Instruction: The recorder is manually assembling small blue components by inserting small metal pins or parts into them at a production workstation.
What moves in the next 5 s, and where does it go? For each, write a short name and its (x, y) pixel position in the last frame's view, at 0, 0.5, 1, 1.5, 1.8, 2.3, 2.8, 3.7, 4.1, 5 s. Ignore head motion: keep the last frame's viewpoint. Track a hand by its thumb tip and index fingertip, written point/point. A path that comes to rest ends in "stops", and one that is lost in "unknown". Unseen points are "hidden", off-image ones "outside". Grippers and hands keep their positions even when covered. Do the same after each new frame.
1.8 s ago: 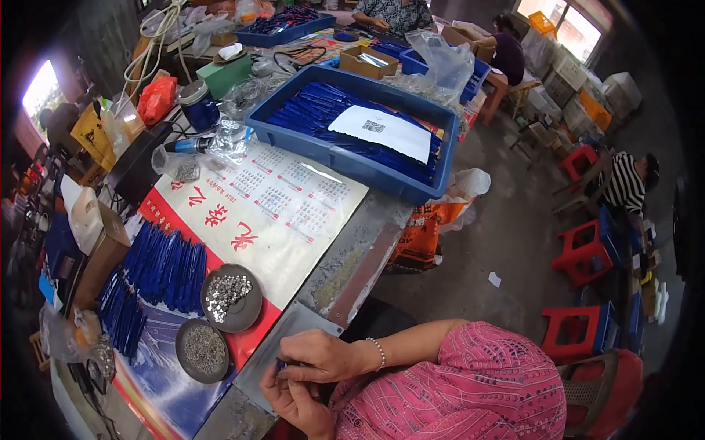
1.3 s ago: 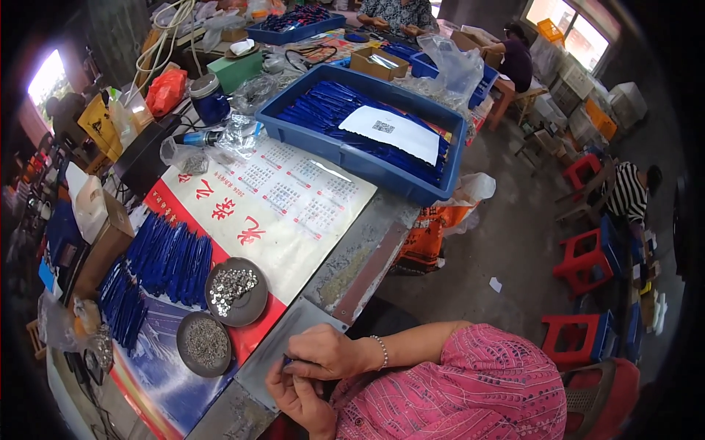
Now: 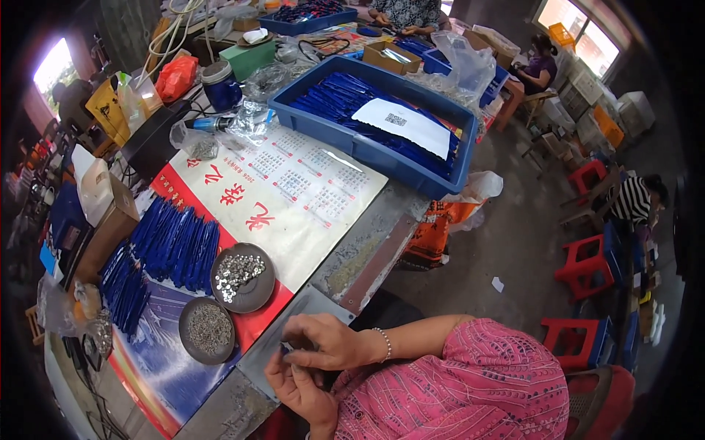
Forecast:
blue plastic eyeglass temple arm: (285, 351) (284, 354) (283, 357) (286, 352) (289, 354) (293, 351) (279, 332) (277, 337) (276, 340) (323, 340)
left hand: (295, 363)/(283, 350) (299, 363)/(288, 351) (288, 364)/(277, 352) (293, 363)/(278, 349) (296, 365)/(280, 352) (289, 362)/(280, 343) (296, 323)/(298, 311) (282, 331)/(292, 318) (277, 348)/(275, 338) (282, 374)/(264, 363)
right hand: (291, 355)/(289, 337) (292, 360)/(292, 352) (293, 350)/(285, 336) (295, 339)/(291, 326) (296, 337)/(292, 325) (331, 290)/(327, 285) (336, 293)/(334, 287) (318, 308)/(320, 299) (311, 310)/(311, 301) (279, 369)/(287, 357)

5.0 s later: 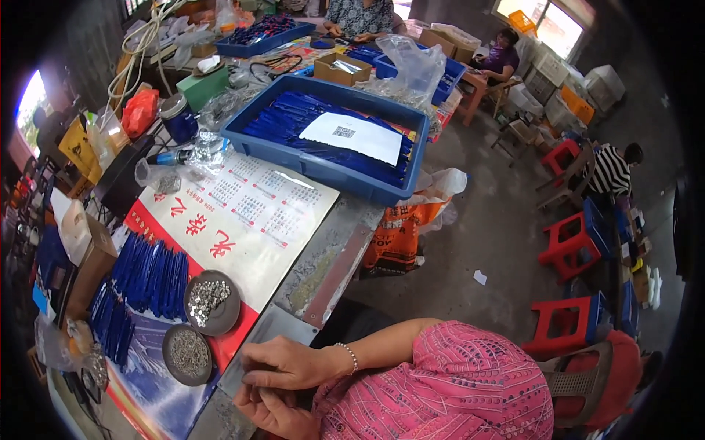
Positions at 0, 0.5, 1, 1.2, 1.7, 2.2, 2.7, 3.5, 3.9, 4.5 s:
blue plastic eyeglass temple arm: (289, 352) (318, 349) (317, 350) (308, 356) (289, 366) (296, 363) (276, 335) (271, 358) (275, 356) (281, 355)
left hand: (256, 386)/(240, 376) (318, 434)/(316, 415) (422, 422)/(419, 384) outside (271, 413)/(267, 395) (251, 425)/(247, 416) (286, 356)/(267, 337) (278, 374)/(266, 369) (276, 373)/(263, 364) (291, 368)/(271, 356)
right hand: (249, 381)/(257, 369) (299, 309)/(304, 316) (300, 312)/(309, 315) (288, 324)/(301, 325) (276, 349)/(284, 346) (281, 345)/(293, 341) (269, 343)/(280, 336) (268, 363)/(262, 348) (260, 346)/(260, 335) (274, 350)/(271, 339)

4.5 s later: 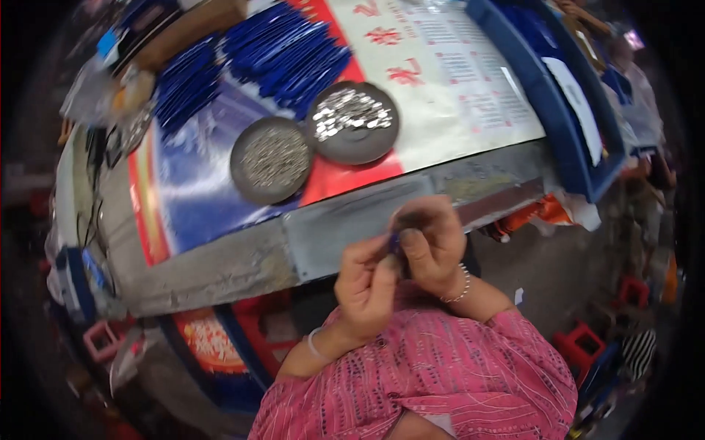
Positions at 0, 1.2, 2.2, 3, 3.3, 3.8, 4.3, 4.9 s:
blue plastic eyeglass temple arm: (394, 242) (376, 241) (376, 242) (376, 243) (381, 249) (335, 285) (330, 280) (213, 363)
left hand: (388, 262)/(379, 235) (371, 263)/(362, 241) (373, 265)/(365, 239) (372, 268)/(365, 245) (371, 261)/(366, 235) (324, 257)/(349, 235) (319, 253)/(338, 232) (212, 348)/(211, 341)
right hand: (394, 234)/(401, 218) (378, 241)/(386, 236) (379, 243)/(389, 234) (378, 245)/(386, 238) (398, 223)/(394, 226) (431, 197)/(412, 198) (424, 195)/(411, 196) (442, 173)/(428, 175)

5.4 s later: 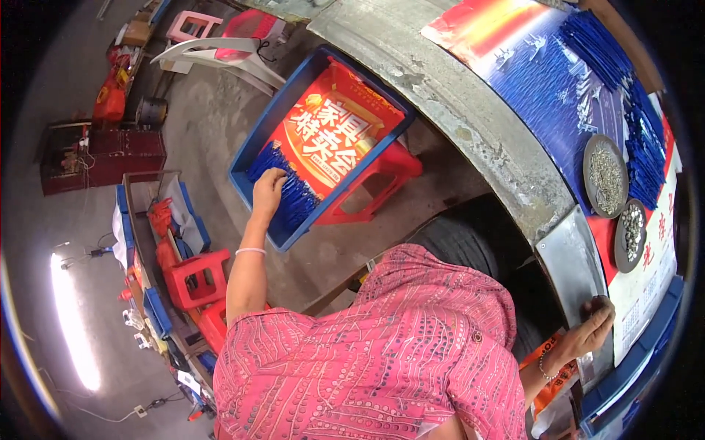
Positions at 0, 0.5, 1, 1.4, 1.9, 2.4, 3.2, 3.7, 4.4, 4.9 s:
blue plastic eyeglass temple arm: hidden hidden hidden hidden hidden (603, 75) (563, 200) (541, 240) (543, 246) (548, 259)
left hand: (283, 178)/(282, 173) (300, 145)/(305, 137) (589, 105)/(599, 106) (584, 66)/(590, 66) (579, 66)/(582, 64) (596, 69)/(597, 66) (556, 203)/(565, 194) (532, 245)/(545, 237) (536, 249)/(548, 244) (540, 264)/(551, 256)
right hand: (607, 309)/(601, 298) (599, 307)/(594, 299) (591, 304)/(591, 303) (585, 287)/(588, 293) (585, 286)/(585, 296) (582, 296)/(588, 299) (615, 245)/(624, 238) (606, 182)/(611, 184) (623, 179)/(621, 174) (626, 193)/(624, 196)

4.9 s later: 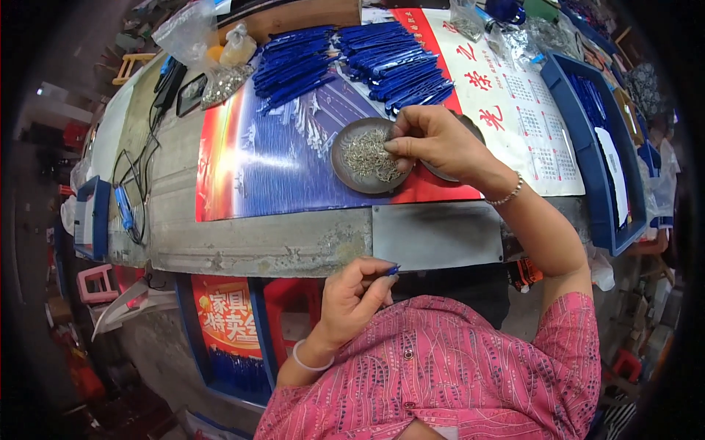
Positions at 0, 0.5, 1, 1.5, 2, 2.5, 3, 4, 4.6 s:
blue plastic eyeglass temple arm: (388, 272) (384, 256) (389, 259) (387, 264) (388, 267) (390, 257) (404, 238) (393, 224) (393, 245)
small metal pin: (384, 145) (425, 213) (439, 245) (441, 263) (431, 272) hidden hidden hidden hidden
left hand: (386, 281)/(388, 267) (408, 262)/(414, 250) (418, 271)/(423, 257) (416, 286)/(418, 268) (420, 288)/(415, 269) (412, 264)/(415, 251) (397, 246)/(403, 233) (390, 231)/(391, 218) (388, 254)/(390, 242)
right hand: (390, 146)/(395, 147) (432, 206)/(430, 213) (443, 241)/(443, 237) (439, 259)/(435, 248) (433, 269)/(429, 257) (437, 276)/(427, 264) (471, 169)/(467, 158) (478, 210)/(472, 197) (433, 246)/(435, 239)

